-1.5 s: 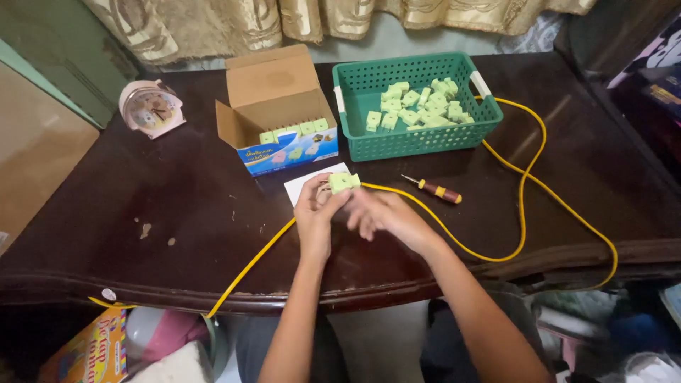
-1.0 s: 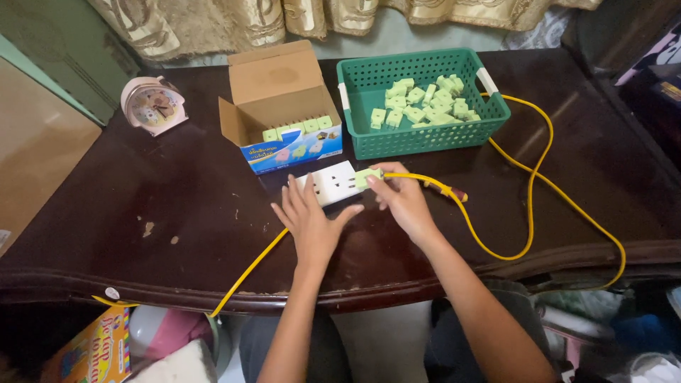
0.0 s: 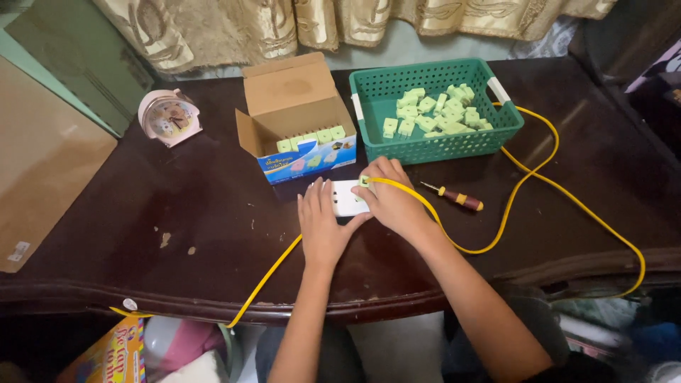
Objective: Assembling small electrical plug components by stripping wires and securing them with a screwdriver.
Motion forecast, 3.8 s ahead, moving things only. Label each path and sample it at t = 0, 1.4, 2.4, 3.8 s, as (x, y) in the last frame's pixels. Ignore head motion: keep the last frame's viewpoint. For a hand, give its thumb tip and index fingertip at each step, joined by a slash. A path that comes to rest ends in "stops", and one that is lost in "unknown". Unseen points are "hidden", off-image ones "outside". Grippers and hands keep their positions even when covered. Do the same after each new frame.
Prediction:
right hand: (359, 188)/(362, 182) (354, 193)/(359, 183) (351, 202)/(359, 181) (350, 199)/(357, 180)

